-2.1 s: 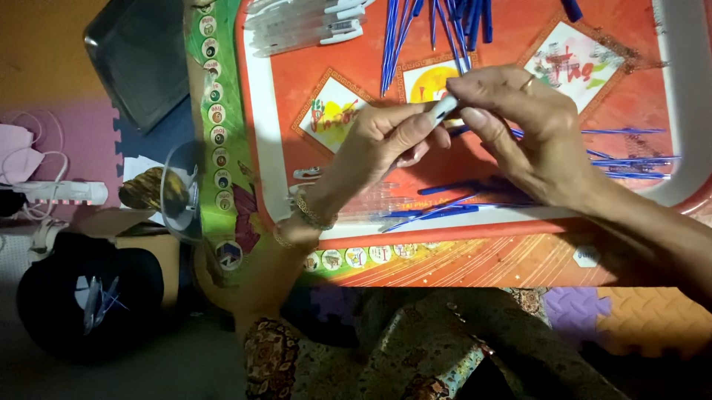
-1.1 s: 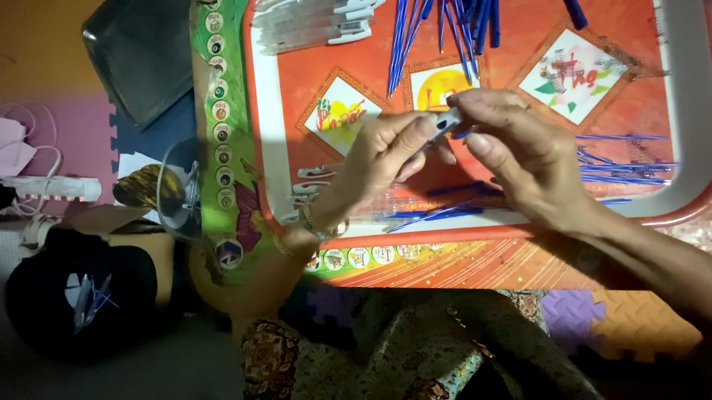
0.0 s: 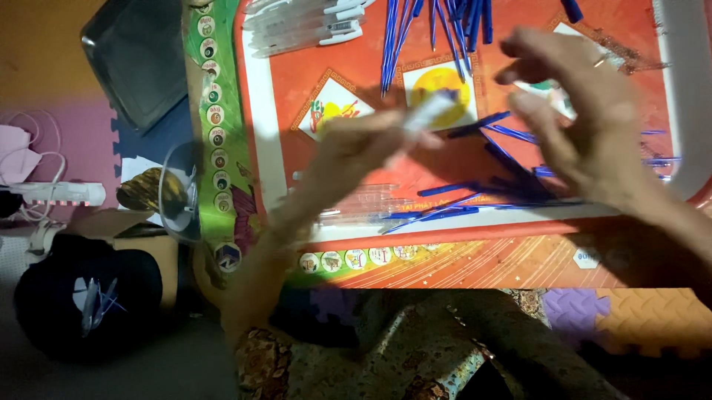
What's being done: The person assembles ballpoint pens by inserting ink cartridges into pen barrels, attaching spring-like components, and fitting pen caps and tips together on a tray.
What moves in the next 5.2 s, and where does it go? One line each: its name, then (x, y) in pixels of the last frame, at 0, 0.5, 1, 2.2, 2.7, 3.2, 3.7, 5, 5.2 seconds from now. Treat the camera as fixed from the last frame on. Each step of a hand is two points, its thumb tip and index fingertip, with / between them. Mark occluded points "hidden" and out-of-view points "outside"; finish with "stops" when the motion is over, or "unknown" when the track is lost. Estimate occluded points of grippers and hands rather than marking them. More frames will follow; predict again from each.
clear pen with white clip and blue plunger: (423, 116) (155, 168) hidden hidden hidden hidden hidden hidden hidden
thin blue ink refill: hidden hidden hidden outside outside (685, 102) (647, 108) (544, 74) (511, 81)
small metal spring: hidden hidden hidden hidden (552, 102) (580, 112) (548, 117) (446, 93) hidden
left hand: (401, 135)/(428, 136) (161, 189)/(160, 167) (196, 199)/(165, 174) (540, 89)/(554, 72) (535, 109)/(559, 90) (562, 125)/(582, 91) (389, 50)/(390, 35) (430, 102)/(422, 68) (450, 113)/(439, 81)
right hand: (515, 92)/(516, 40) (567, 133)/(543, 114) (576, 167)/(572, 147) (666, 94)/(690, 80) (645, 97)/(685, 88) (608, 110)/(607, 106) (579, 117)/(587, 110) (480, 85)/(481, 78) (448, 103)/(453, 95)

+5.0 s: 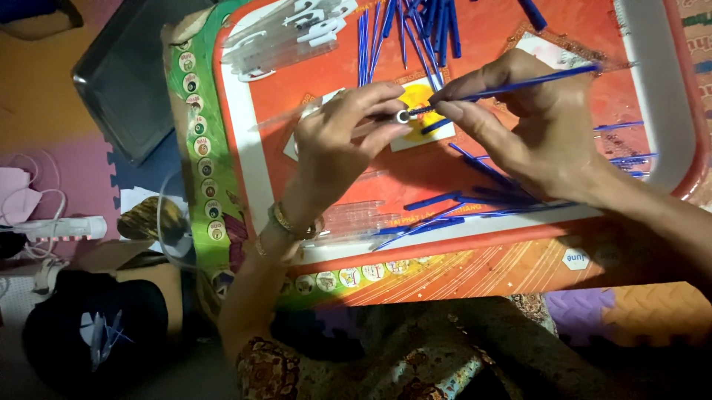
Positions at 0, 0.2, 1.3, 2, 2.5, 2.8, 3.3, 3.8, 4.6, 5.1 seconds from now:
clear pen barrel with white clip: (392, 118) (399, 122) (408, 128) (424, 140) (419, 155) (419, 154) (417, 145) (424, 145) (421, 138) (393, 127)
blue pen plunger tube: (437, 124) (437, 124) (498, 86) (482, 105) (481, 115) (478, 126) (470, 120) (464, 128) hidden hidden
thin blue ink refill: (506, 88) (477, 96) hidden hidden hidden hidden hidden hidden hidden hidden
left hand: (405, 119)/(393, 89) (425, 128)/(409, 101) (411, 139)/(423, 101) (422, 148)/(443, 113) (436, 176)/(443, 125) (431, 166)/(434, 126) (433, 161)/(436, 122) (437, 162)/(442, 126) (434, 157)/(435, 119) (388, 139)/(409, 121)
right hand: (447, 102)/(448, 95) (420, 121)/(424, 113) (483, 108)/(502, 66) (490, 96)/(493, 97) (487, 109)/(480, 95) (479, 134)/(476, 112) (465, 138)/(476, 101) (462, 133)/(459, 118) (462, 120)/(459, 115) (474, 117)/(465, 75)

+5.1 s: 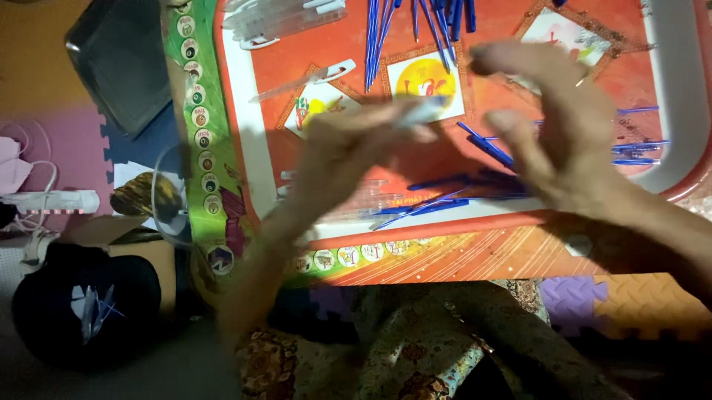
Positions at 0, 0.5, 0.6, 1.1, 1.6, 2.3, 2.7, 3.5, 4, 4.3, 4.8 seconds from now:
clear pen barrel with white clip: (409, 116) (80, 214) (99, 226) hidden hidden hidden hidden hidden hidden hidden hidden
thin blue ink refill: hidden hidden hidden hidden (632, 24) (585, 55) (538, 125) (628, 57) (610, 69) (586, 90) (641, 51)
thin blue ink refill: hidden hidden hidden (513, 94) (568, 104) stops
small metal spring: hidden hidden hidden hidden hidden hidden hidden (490, 80) (496, 87) (504, 98) (539, 57)
left hand: (403, 128)/(427, 110) (62, 209)/(66, 198) (72, 216)/(83, 200) (155, 214)/(168, 204) (99, 167)/(100, 161) (443, 99)/(455, 69) (496, 113)/(509, 105) (473, 87)/(484, 71) (480, 95)/(489, 80) (485, 106)/(491, 84) (482, 154)/(490, 149)
right hand: (497, 109)/(489, 63) (493, 143)/(487, 119) (471, 137)/(488, 119) (567, 101)/(569, 100) (628, 43)/(636, 55) (552, 80)/(572, 78) (507, 131)/(522, 109) (635, 43)/(587, 59) (600, 60)/(564, 72) (564, 84)/(528, 84) (645, 37)/(598, 42)

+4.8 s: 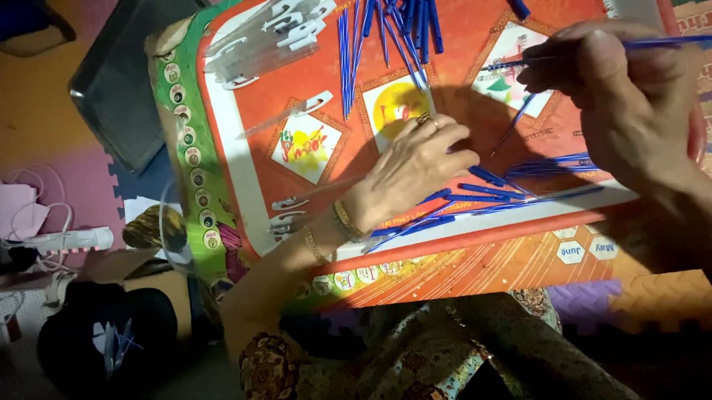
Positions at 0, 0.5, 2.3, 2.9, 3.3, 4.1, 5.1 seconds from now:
clear pen barrel with white clip: (285, 116) (285, 116) (406, 115) (390, 106) (392, 112) (399, 123) (411, 133)
blue pen plunger tube: (518, 8) (518, 8) hidden hidden (480, 41) (447, 105) (462, 103)
thin blue ink refill: (595, 52) (585, 51) (414, 93) hidden hidden hidden hidden
left hand: (461, 163)/(468, 157) (369, 112)/(379, 96) (403, 128)/(410, 109) (386, 127)/(407, 109) (392, 127)/(403, 93) (405, 135)/(415, 100) (413, 147)/(424, 111)
right hand: (593, 40)/(554, 46) (596, 35)/(557, 48) (535, 55)/outside (531, 43)/outside (475, 69)/(472, 29) (454, 117)/(446, 97) (452, 115)/(451, 103)

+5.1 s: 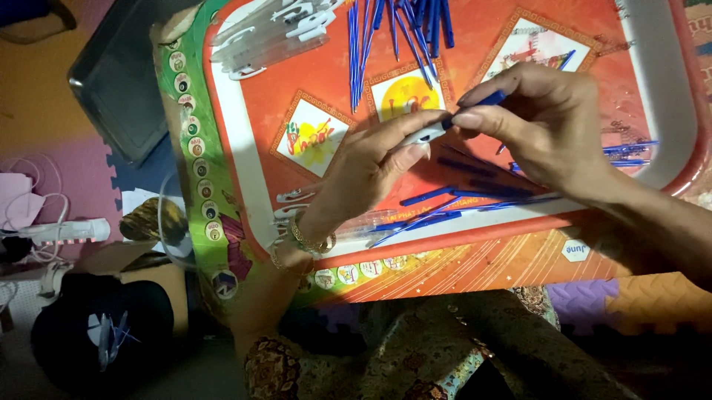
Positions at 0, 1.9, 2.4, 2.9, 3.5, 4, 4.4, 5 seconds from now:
clear pen barrel with white clip: (419, 137) (62, 231) hidden hidden hidden hidden hidden hidden
thin blue ink refill: hidden hidden hidden (575, 140) (655, 87) (527, 87) (513, 83) (510, 91)
tangled small metal springs: hidden hidden hidden hidden hidden (493, 102) (480, 107) (472, 118)
left hand: (420, 150)/(433, 115) (48, 227)/(43, 215) (172, 234)/(163, 224) (228, 100)/(238, 75) (485, 95)/(489, 96) (482, 109)/(489, 96) (477, 108)/(488, 92) (486, 133)/(495, 117)
right hand: (462, 120)/(461, 107) (482, 152)/(468, 128) (503, 152)/(506, 134) (583, 108)/(574, 80) (601, 101)/(582, 111) (508, 127)/(503, 105) (492, 118)/(505, 129) (497, 105)/(501, 131)

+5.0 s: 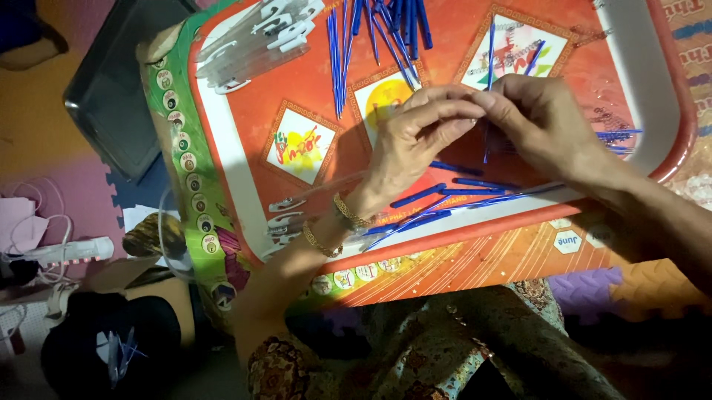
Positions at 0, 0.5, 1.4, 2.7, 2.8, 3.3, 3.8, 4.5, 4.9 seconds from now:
thin blue ink refill: (489, 87) (493, 100) (455, 144) hidden hidden (486, 126) (489, 119) (480, 117) (489, 111)
tangled small metal springs: (453, 116) (448, 125) hidden (460, 124) (458, 125) (458, 135) (457, 122) (462, 120) (459, 135)
left hand: (468, 130)/(476, 113) (464, 144)/(464, 113) (450, 152)/(454, 124) (450, 141)/(447, 111) (449, 142)/(446, 111) (452, 141)/(447, 113) (445, 134)/(446, 120) (449, 135)/(447, 125) (450, 142)/(453, 125)
right hand: (478, 101)/(484, 127) (469, 135)/(471, 130) (462, 148)/(465, 128) (478, 124)/(480, 121) (478, 126)/(482, 124) (470, 146)/(464, 149) (474, 134)/(466, 136) (463, 139)/(452, 132) (465, 131)/(459, 132)

